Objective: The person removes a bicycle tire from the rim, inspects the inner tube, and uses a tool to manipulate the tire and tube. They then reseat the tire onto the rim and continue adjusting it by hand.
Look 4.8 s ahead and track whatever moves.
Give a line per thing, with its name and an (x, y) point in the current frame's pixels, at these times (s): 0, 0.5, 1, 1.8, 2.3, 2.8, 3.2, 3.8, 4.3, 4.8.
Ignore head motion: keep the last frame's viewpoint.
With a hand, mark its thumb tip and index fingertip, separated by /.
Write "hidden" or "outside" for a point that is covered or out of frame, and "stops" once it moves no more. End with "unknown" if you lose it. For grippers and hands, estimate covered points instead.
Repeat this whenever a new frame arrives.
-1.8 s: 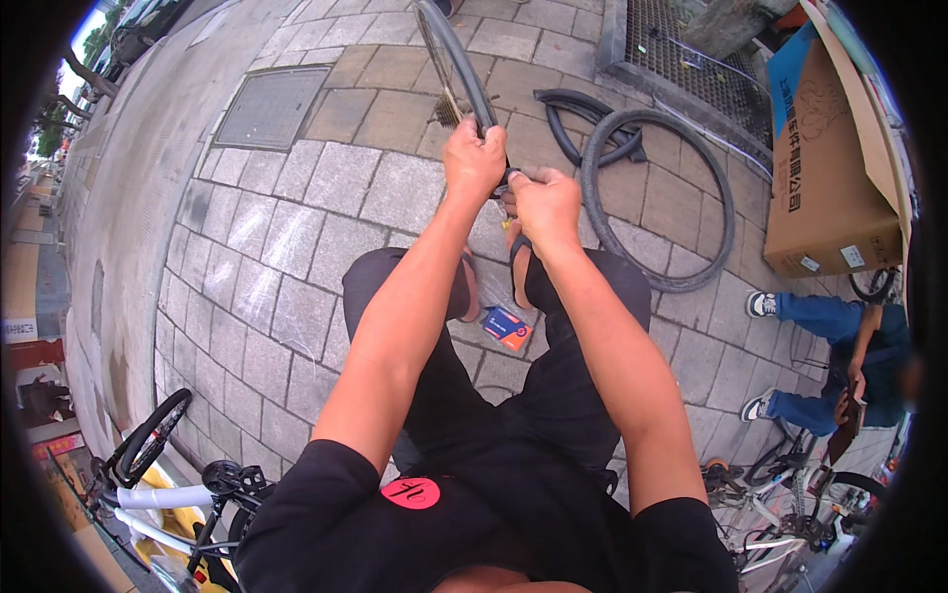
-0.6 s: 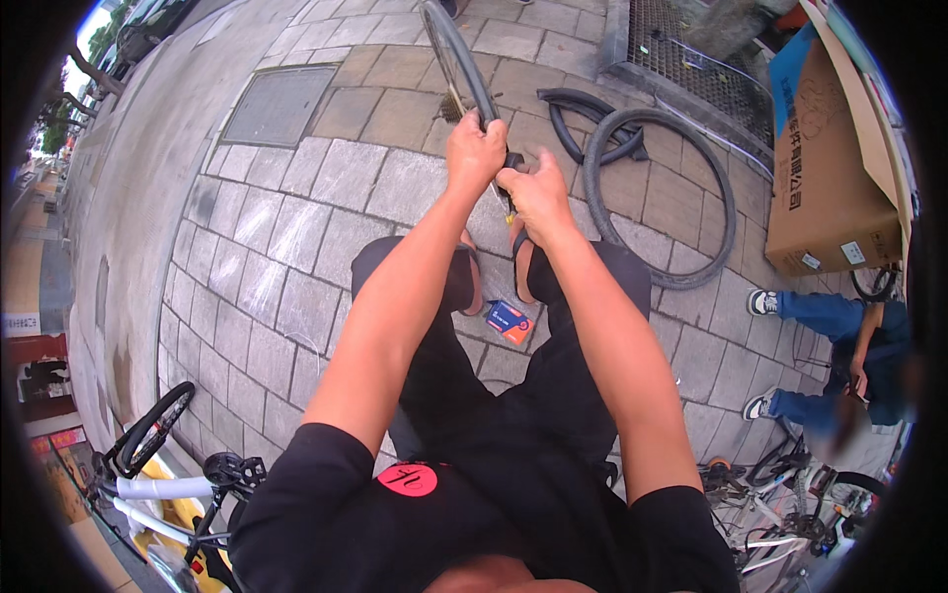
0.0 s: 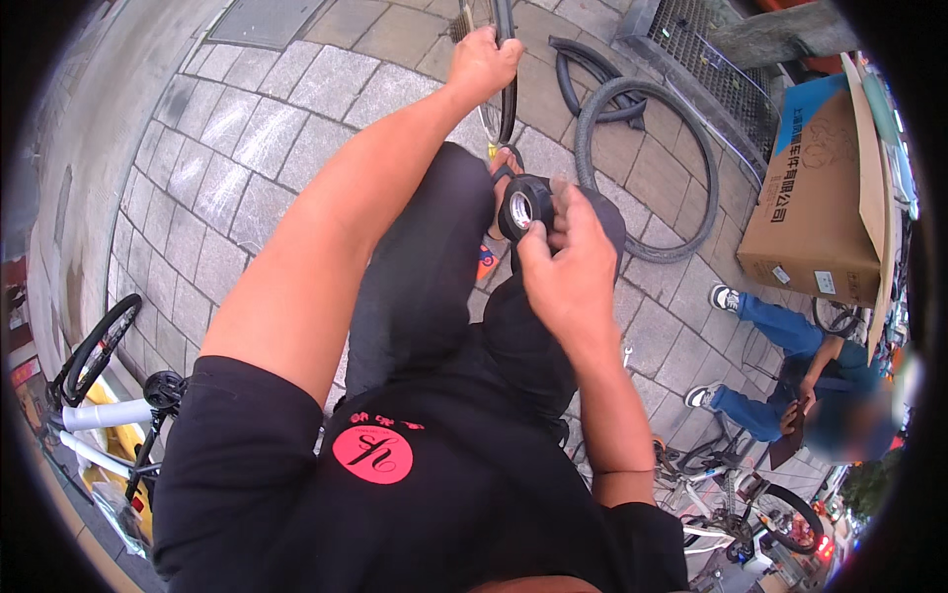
bicycle wheel: (486, 52) (489, 60) (493, 90) (492, 81) (495, 81) (494, 87) (496, 84) (495, 87) stops
roll of black tape: (526, 208) (542, 215) (539, 220) (540, 219) (538, 223) (536, 219) (544, 222) stops
left hand: (514, 43)/(498, 50) (518, 42)/(504, 44) (513, 41)/(502, 46) (514, 39)/(505, 45) (520, 40)/(508, 46) (521, 39)/(508, 43) (521, 40)/(507, 45) (523, 38)/(510, 42) (527, 37)/(517, 42) (522, 37)/(507, 40)
right hand: (536, 228)/(559, 184) (543, 236)/(572, 204) (575, 212)/(576, 200) (572, 203)/(568, 198) (561, 211)/(566, 192) (576, 228)/(583, 217) (570, 207)/(569, 200) (569, 231)/(579, 216) (551, 283)/(554, 272) (581, 247)/(579, 217)

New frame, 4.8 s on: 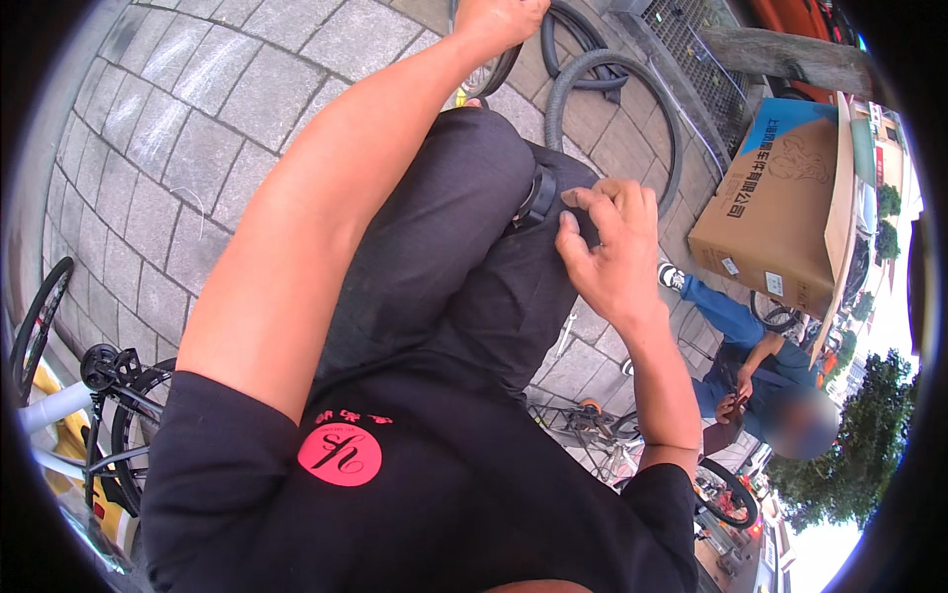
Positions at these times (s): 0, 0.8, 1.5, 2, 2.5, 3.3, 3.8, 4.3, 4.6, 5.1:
bicycle wheel: (492, 44) outside outside outside outside outside stops
roll of black tape: (536, 197) (530, 184) outside outside outside outside outside outside outside outside
left hand: outside outside (530, 8)/(514, 7) (551, 12)/outside (553, 13)/outside (558, 18)/outside (557, 9)/(534, 1) (555, 9)/outside (552, 10)/(534, 0) (562, 8)/(533, 3)
right hand: (571, 228)/(576, 197) (533, 218)/(542, 155) outside outside outside outside outside outside outside outside

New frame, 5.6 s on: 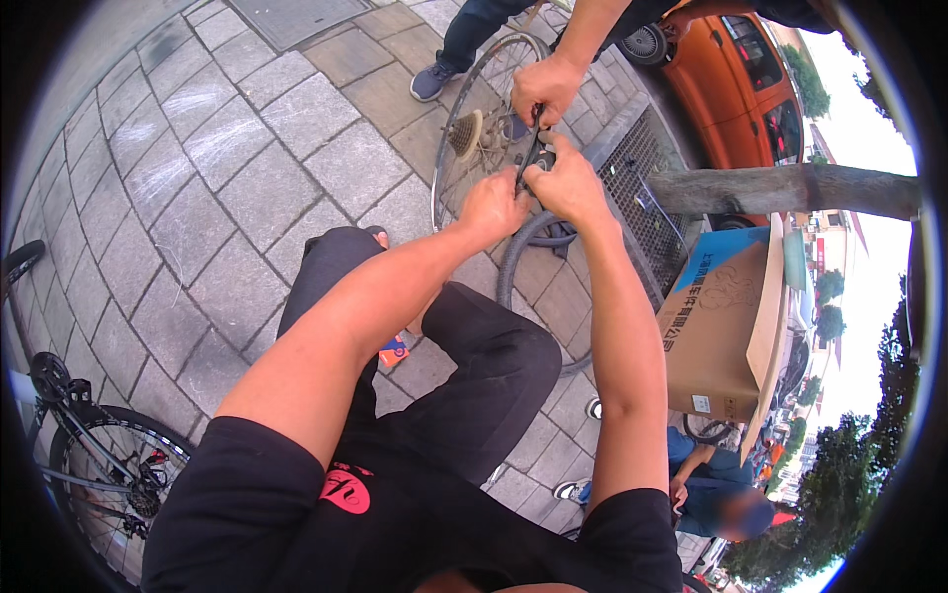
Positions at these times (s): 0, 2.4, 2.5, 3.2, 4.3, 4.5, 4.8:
roll of black tape: (542, 163) (573, 153) (573, 153) (569, 155) (560, 158) (560, 159) (554, 168)
right hand: (534, 169)/(550, 138) (573, 139)/(589, 131) (572, 139)/(588, 130) (569, 142)/(589, 134) (558, 147)/(573, 134) (553, 149)/(567, 135) (548, 164)/(577, 158)

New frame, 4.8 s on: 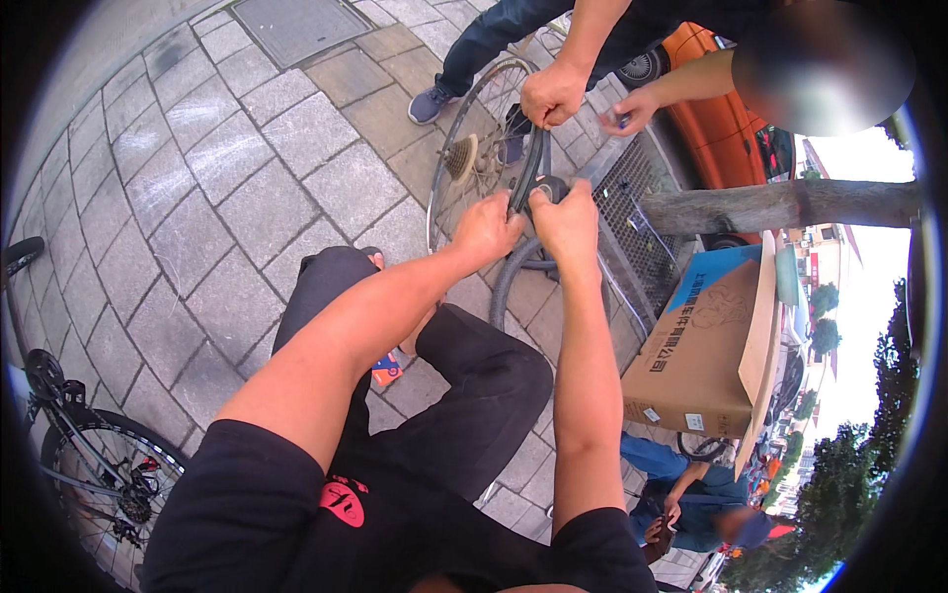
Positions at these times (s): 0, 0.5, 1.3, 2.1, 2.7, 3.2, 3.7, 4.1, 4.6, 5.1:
bicycle wheel: (486, 160) (491, 161) (491, 161) (489, 159) (491, 161) (492, 161) (493, 166) (495, 167) (499, 182) (501, 187)
roll of black tape: (548, 194) (538, 199) (543, 186) (544, 177) (546, 178) (549, 175) (546, 227) (542, 248) (506, 276) (493, 282)
right hand: (542, 191)/(571, 184) (546, 192)/(546, 198) (545, 179)/(562, 169) (544, 173)/(564, 173) (544, 173)/(560, 183) (545, 178)/(556, 170) (543, 217)/(542, 224) (561, 230)/(544, 250) (525, 256)/(510, 276) (511, 258)/(503, 274)

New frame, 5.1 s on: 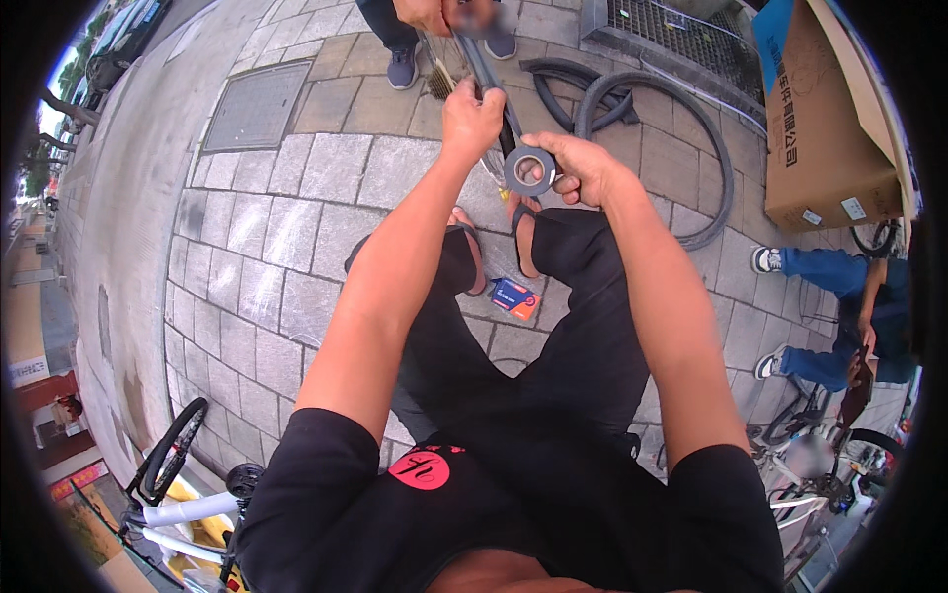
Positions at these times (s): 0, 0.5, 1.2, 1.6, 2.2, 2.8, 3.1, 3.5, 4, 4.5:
bicycle wheel: (471, 86) (471, 86) (468, 84) (473, 84) (472, 84) (474, 90) (474, 89) (475, 83) (472, 95) (472, 106)
roll of black tape: (529, 170) (531, 167) (521, 169) (520, 168) (513, 156) hidden hidden hidden hidden hidden
left hand: (497, 90)/(488, 94) (494, 90)/(492, 94) (491, 93)/(491, 93) (495, 92)/(493, 94) (497, 96)/(492, 97) (492, 82)/(473, 96) (487, 75)/(477, 96) (481, 64)/(468, 84) (493, 107)/(467, 93) (495, 119)/(497, 129)
right hand: (527, 137)/(532, 157) (524, 137)/(535, 161) (514, 141)/(533, 170) (514, 140)/(529, 162) (510, 138)/(529, 151) (508, 140)/(528, 154) (509, 139)/(529, 152) (508, 138)/(528, 152) (499, 138)/(523, 150) (495, 131)/(519, 142)

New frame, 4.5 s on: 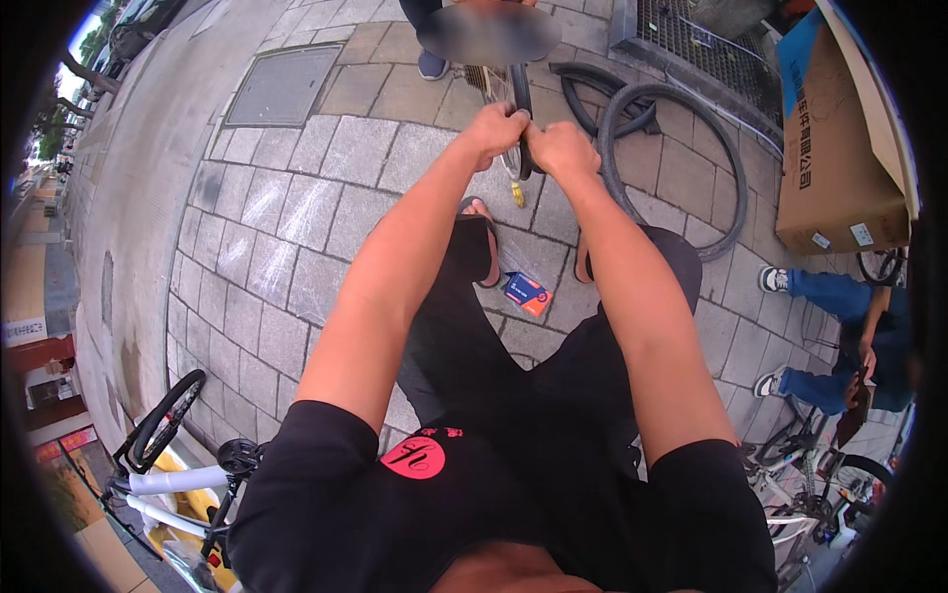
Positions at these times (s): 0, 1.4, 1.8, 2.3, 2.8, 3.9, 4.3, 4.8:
bicycle wheel: (505, 101) (500, 84) (502, 80) (504, 60) (487, 45) (557, 157) (548, 130) (541, 131)
roll of black tape: hidden hidden hidden hidden hidden (592, 148) (578, 109) (583, 102)
left hand: (526, 116)/(526, 126) (509, 88)/(505, 100) (512, 76)/(511, 88) (509, 53)/(510, 63) (512, 99)/(507, 99) (556, 85)/(556, 97) (554, 67)/(552, 78) (555, 64)/(554, 74)
right hand: (526, 127)/(546, 141) (524, 194)/(526, 171) (523, 186)/(524, 164) (518, 145)/(526, 139) (512, 120)/(517, 116) (554, 127)/(565, 110) (570, 102)/(570, 89) (582, 102)/(585, 69)

